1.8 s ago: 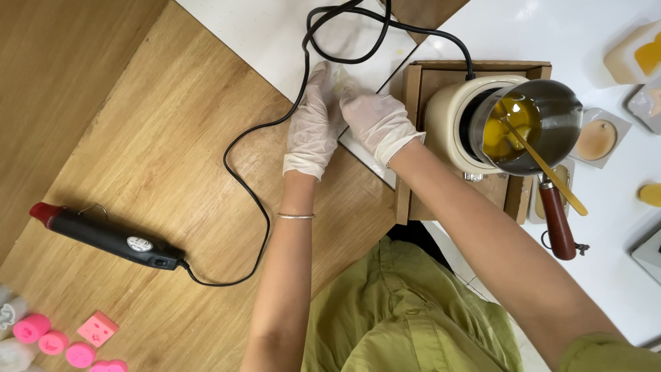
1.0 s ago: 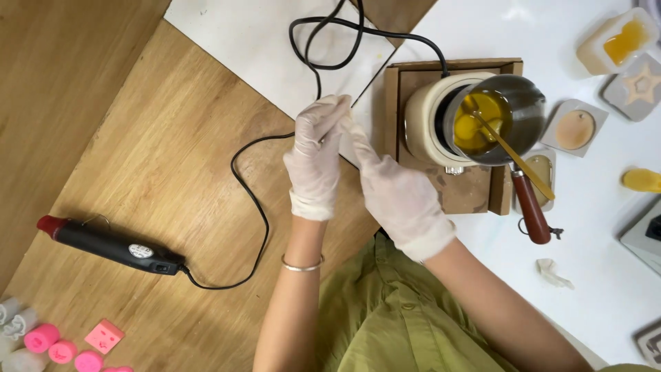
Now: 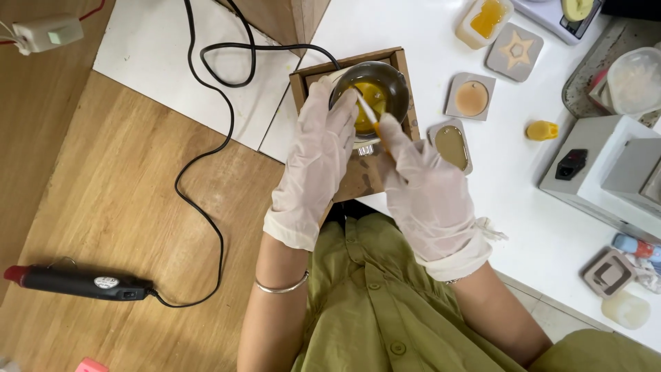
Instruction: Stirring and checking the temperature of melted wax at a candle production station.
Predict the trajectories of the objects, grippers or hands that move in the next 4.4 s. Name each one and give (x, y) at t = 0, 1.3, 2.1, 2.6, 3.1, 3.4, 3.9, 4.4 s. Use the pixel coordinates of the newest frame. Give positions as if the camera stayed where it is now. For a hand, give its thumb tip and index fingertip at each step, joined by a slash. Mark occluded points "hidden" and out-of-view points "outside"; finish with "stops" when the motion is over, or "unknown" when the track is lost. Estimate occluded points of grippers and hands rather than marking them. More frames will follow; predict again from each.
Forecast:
yellow-handled palette knife: (375, 123) hidden (240, 103) (249, 117) (250, 137) (355, 142) (393, 134) (362, 145)
left hand: (310, 98)/(327, 79) (215, 142)/(190, 125) (235, 133)/(187, 111) (236, 130)/(189, 108) (233, 140)/(185, 116) (332, 143)/(300, 111) (317, 114)/(334, 92) (321, 122)/(345, 99)
right hand: (384, 158)/(382, 121) (240, 99)/(238, 90) (260, 93)/(242, 93) (266, 104)/(250, 107) (268, 127)/(261, 130) (376, 156)/(358, 142) (397, 166)/(398, 139) (372, 167)/(366, 142)

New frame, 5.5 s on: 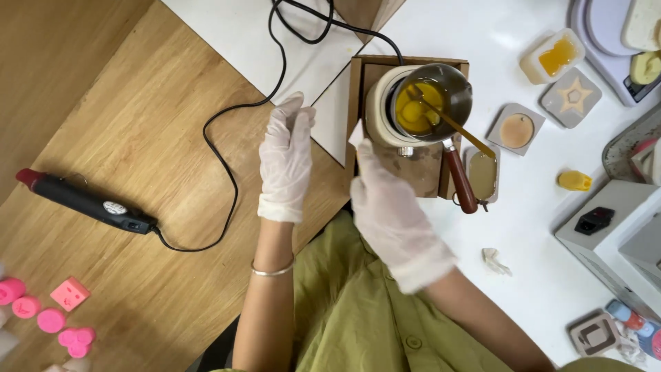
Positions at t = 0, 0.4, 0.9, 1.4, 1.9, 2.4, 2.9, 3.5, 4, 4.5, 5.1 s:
yellow-handled palette knife: (357, 137) (338, 119) (338, 106) (331, 99) (378, 116) (431, 158) (452, 139) (320, 94) (328, 77) (334, 62) (337, 58)
left hand: (307, 116)/(306, 101) (311, 93)/(312, 81) (319, 105)/(322, 88) (321, 91)/(320, 88) (347, 76)/(346, 58) (433, 110)/(418, 95) (429, 112)/(431, 93) (287, 106)/(292, 97) (285, 70)/(295, 67) (281, 87)/(288, 84) (279, 89)/(287, 83)
right hand: (355, 184)/(366, 145) (323, 143)/(327, 136) (323, 127)/(330, 119) (323, 123)/(329, 104) (374, 129)/(385, 88) (423, 175)/(433, 141) (447, 171)/(461, 130) (316, 121)/(327, 91) (317, 94)/(318, 94) (320, 86)/(321, 87) (322, 80)/(322, 79)

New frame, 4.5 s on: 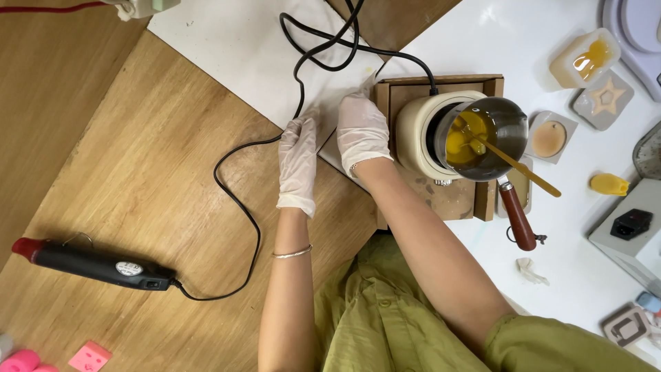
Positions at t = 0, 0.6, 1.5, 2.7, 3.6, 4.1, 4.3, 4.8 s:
yellow-handled palette knife: (367, 87) (368, 81) (359, 79) (341, 84) (420, 147) (506, 214) (496, 229) (494, 260)
left hand: (312, 120)/(318, 115) (311, 124)/(318, 116) (309, 123)/(318, 116) (307, 117)/(313, 109) (335, 121)/(342, 115) (468, 196)/(462, 165) (490, 200)/(487, 187) (487, 206)/(478, 216)
right hand: (352, 113)/(351, 113) (353, 107)/(352, 104) (348, 106)/(350, 99) (334, 102)/(338, 96) (344, 151)/(343, 134) (496, 244)/(508, 207) (495, 250)/(493, 217) (499, 283)/(493, 249)

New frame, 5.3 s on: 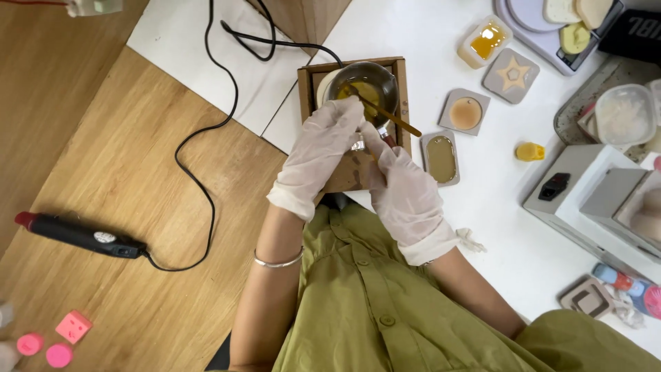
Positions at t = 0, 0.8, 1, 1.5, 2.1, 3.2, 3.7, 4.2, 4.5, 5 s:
yellow-handled palette knife: (430, 144) (523, 136) (498, 145) (465, 149) (482, 153) (488, 161) (497, 173) (513, 191) (445, 182) (422, 151)
oblong gray mold with olive wax: (441, 158) (441, 158) (441, 158) (441, 145) (446, 142) (454, 150) (465, 159) stops
left hand: (356, 109)/(361, 110) (358, 133)/(354, 94) (352, 156)/(354, 123) (344, 171)/(343, 148) (363, 183)/(358, 164) (361, 180)/(354, 166) (374, 179)/(366, 164) (380, 171)/(385, 154) (353, 160)/(358, 154) (423, 207)/(420, 191)
right hand: (377, 163)/(370, 139) (512, 157)/(530, 139) (487, 164)/(495, 152) (438, 159)/(463, 156) (462, 164)/(469, 165) (464, 172)/(475, 171) (473, 183)/(484, 180) (498, 202)/(500, 206) (447, 198)/(452, 181) (425, 165)/(425, 156)

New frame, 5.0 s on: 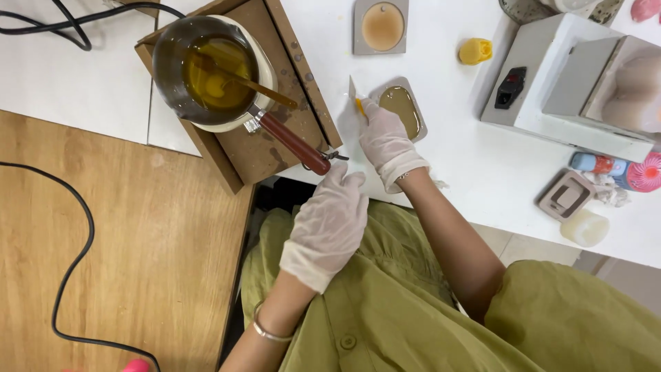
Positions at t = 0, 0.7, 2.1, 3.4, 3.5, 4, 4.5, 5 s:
yellow-handled palette knife: (357, 101) (350, 97) (342, 91) (372, 60) (378, 50) (360, 28) (355, 34) (342, 62)
square gray mold with round peach wax: (381, 27) (381, 27) (381, 27) (387, 20) (394, 11) outside (388, 3) (388, 3)
left hand: (364, 194)/(356, 175) (344, 192)/(334, 187) (342, 197)/(331, 193) (330, 200)/(324, 190) (331, 202)/(325, 192) (330, 210)/(324, 201) (333, 207)/(324, 204) (338, 206)/(331, 198)
right hand: (366, 118)/(364, 105) (360, 116)/(361, 104) (351, 113)/(353, 102) (381, 84)/(381, 77) (386, 75)/(386, 67) (381, 43)/(373, 40) (382, 52)/(373, 49) (376, 68)/(351, 59)

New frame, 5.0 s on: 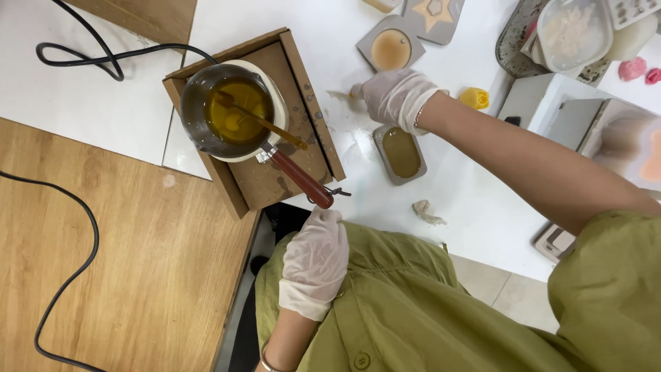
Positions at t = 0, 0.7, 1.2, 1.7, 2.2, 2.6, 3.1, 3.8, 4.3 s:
yellow-handled palette knife: (349, 96) (351, 112) (361, 106) (352, 132) (379, 140) (375, 117) (253, 117) (274, 165) (279, 165)
left hand: (336, 234)/(329, 225) (380, 186)/(368, 163) (392, 169)/(362, 150) (385, 164)/(358, 146) (402, 179)/(379, 153) (406, 197)/(369, 160) (217, 158)/(180, 115) (237, 155)/(257, 141) (207, 128)/(248, 141)
right hand: (381, 105)/(357, 94) (382, 117)/(357, 108) (387, 115)/(373, 102) (373, 138)/(365, 130) (397, 148)/(383, 135) (416, 141)/(406, 114) (277, 136)/(265, 116) (296, 189)/(278, 165) (300, 188)/(288, 165)

